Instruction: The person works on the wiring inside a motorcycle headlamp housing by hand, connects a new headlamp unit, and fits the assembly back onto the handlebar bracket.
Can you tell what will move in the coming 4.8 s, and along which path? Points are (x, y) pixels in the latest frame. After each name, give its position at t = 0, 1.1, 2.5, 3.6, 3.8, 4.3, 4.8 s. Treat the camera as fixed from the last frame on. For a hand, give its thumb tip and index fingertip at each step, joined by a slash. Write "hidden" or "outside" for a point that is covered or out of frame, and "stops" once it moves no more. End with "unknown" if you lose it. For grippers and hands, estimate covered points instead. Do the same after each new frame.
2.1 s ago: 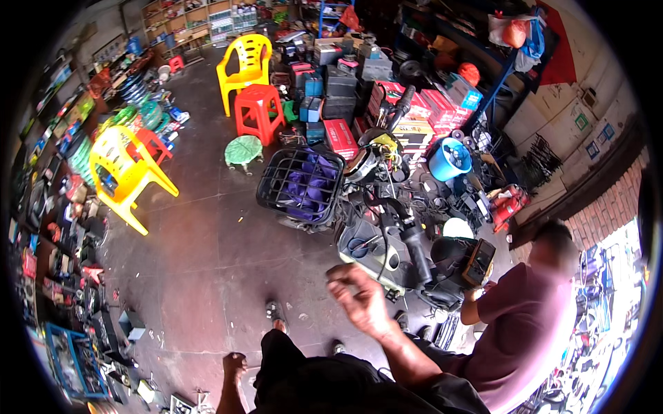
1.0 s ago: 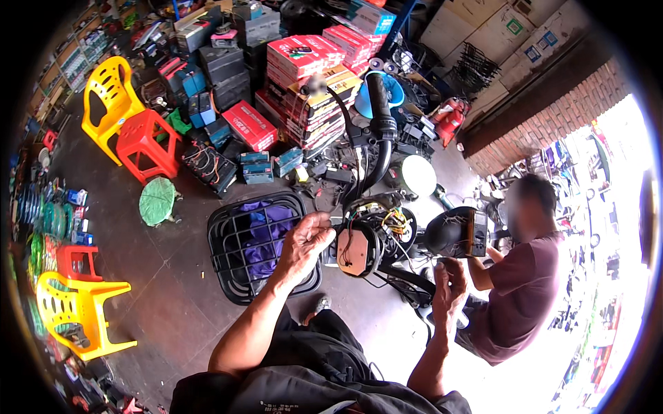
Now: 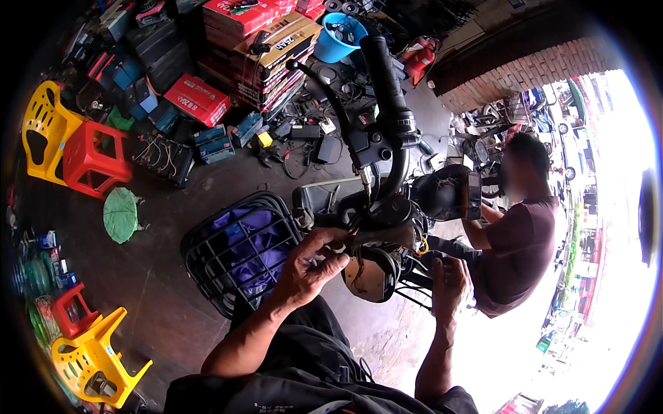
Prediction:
round headlamp unit with white back: (369, 275) (360, 283) (341, 287) (346, 286) (329, 282) (319, 259) (316, 258)
left hand: (346, 259)/(348, 237) (336, 258)/(349, 239) (335, 275)/(327, 262) (338, 282)/(335, 264) (321, 278)/(317, 258) (314, 255)/(311, 234) (255, 243)/(245, 226)
right hand: (439, 262)/(444, 264) (436, 254)/(441, 252) (402, 188)/(396, 201) (397, 190)/(397, 202) (397, 190)/(398, 202) (398, 188)/(400, 199) (400, 184)/(399, 194)

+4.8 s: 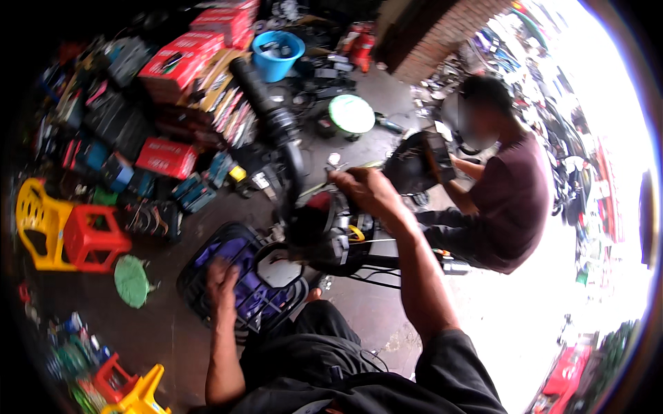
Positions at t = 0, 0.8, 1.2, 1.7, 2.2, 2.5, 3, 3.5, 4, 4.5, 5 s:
left hand: (234, 270)/(224, 258) (213, 278)/(190, 255) (214, 290)/(185, 282) (219, 300)/(196, 293) (226, 305)/(206, 299) (219, 305)/(204, 296) (242, 312)/(223, 300) (255, 319)/(240, 307) (251, 316)/(240, 306) (250, 315)/(240, 306) (240, 313)/(229, 303)
right hand: (334, 175)/(345, 183) (317, 176)/(333, 185) (293, 171)/(304, 174) (283, 167)/(292, 171) (291, 166)/(300, 168) (301, 167)/(306, 170) (318, 174)/(334, 179) (334, 175)/(351, 179) (344, 169)/(346, 183) (342, 168)/(338, 180) (327, 177)/(344, 185)

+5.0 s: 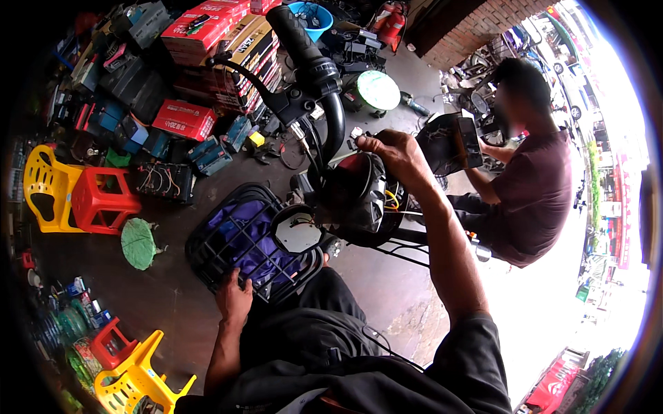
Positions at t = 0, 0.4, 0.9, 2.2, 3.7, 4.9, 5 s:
round headlamp unit with white back: (297, 231) (298, 232) (297, 250) (327, 256) (352, 254) (350, 257) (347, 249)
black headlamp housing cover with display: (354, 188) (356, 184) (356, 178) (356, 165) (343, 162) (349, 165) (349, 165)
left hand: (248, 281)/(238, 269) (291, 244)/(293, 224) (291, 261)/(293, 233) (307, 259)/(315, 227) (312, 236)/(336, 229) (316, 232)/(340, 228) (311, 235)/(330, 239)
right hand: (360, 141)/(374, 152) (361, 137)/(373, 150) (364, 138)/(372, 146) (368, 133)/(366, 144) (358, 133)/(356, 142) (361, 273)/(378, 243) (363, 266)/(380, 236)

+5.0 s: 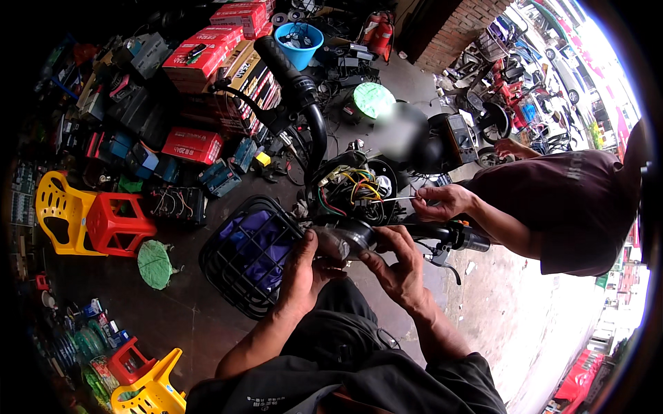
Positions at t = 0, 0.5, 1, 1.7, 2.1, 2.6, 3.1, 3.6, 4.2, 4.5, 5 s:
round headlamp unit with white back: (342, 241) (341, 240) (334, 238) (335, 256) (336, 262) (343, 267) (327, 272) (313, 267) (311, 257) (305, 252) (298, 238)
black headlamp housing cover with display: (340, 167) (340, 167) (340, 167) (344, 176) (359, 210) (355, 215) stops
left hand: (312, 234)/(331, 238) (314, 246)/(313, 249) (308, 236)/(303, 223) (320, 198)/(328, 175) (327, 234)/(353, 218) (335, 257)/(355, 225) (329, 253)/(305, 213) (290, 242)/(304, 234) (287, 236)/(309, 225) (279, 235)/(304, 222) (273, 231)/(289, 213)
right hand: (362, 259)/(375, 230) (370, 248)/(374, 230) (353, 259)/(366, 240) (344, 280)/(354, 253) (343, 276)/(353, 251) (334, 276)/(344, 249) (328, 288)/(341, 264) (322, 286)/(336, 266) (360, 277)/(365, 270) (395, 297)/(398, 290) (427, 310)/(426, 305)

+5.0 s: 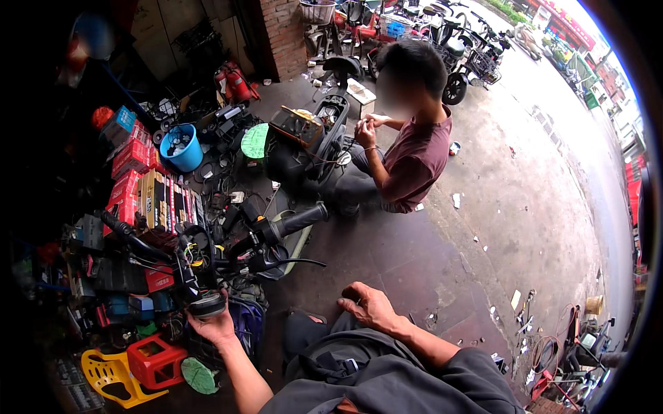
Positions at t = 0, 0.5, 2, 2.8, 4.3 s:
round headlamp unit with white back: (207, 304) (207, 307) (215, 306) (198, 303) (211, 328)
left hand: (186, 309)/(189, 293) (183, 306)/(187, 289) (186, 312)/(191, 294) (177, 305)/(182, 289) (194, 335)/(200, 318)
right hand: (341, 302)/(346, 295) (338, 298)/(343, 291) (338, 295)/(340, 288) (364, 305)/(368, 300) (427, 253)/(430, 256)

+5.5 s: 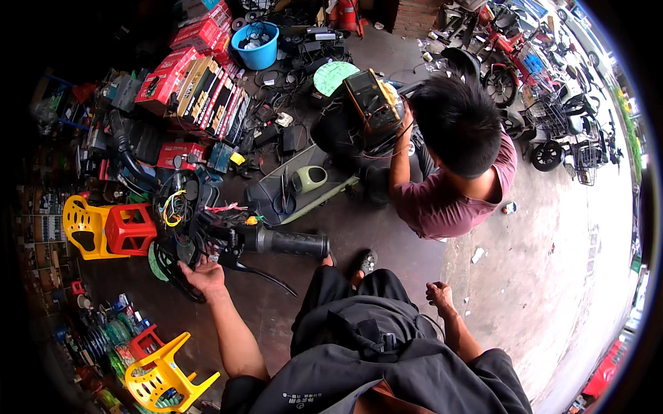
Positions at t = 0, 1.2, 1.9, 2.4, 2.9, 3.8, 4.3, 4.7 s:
left hand: (178, 260)/(196, 244) (262, 230)/(247, 216) stops
right hand: (427, 285)/(428, 288) (418, 282)/(419, 286) (417, 288)/(416, 292) (416, 283)/(416, 287) stops

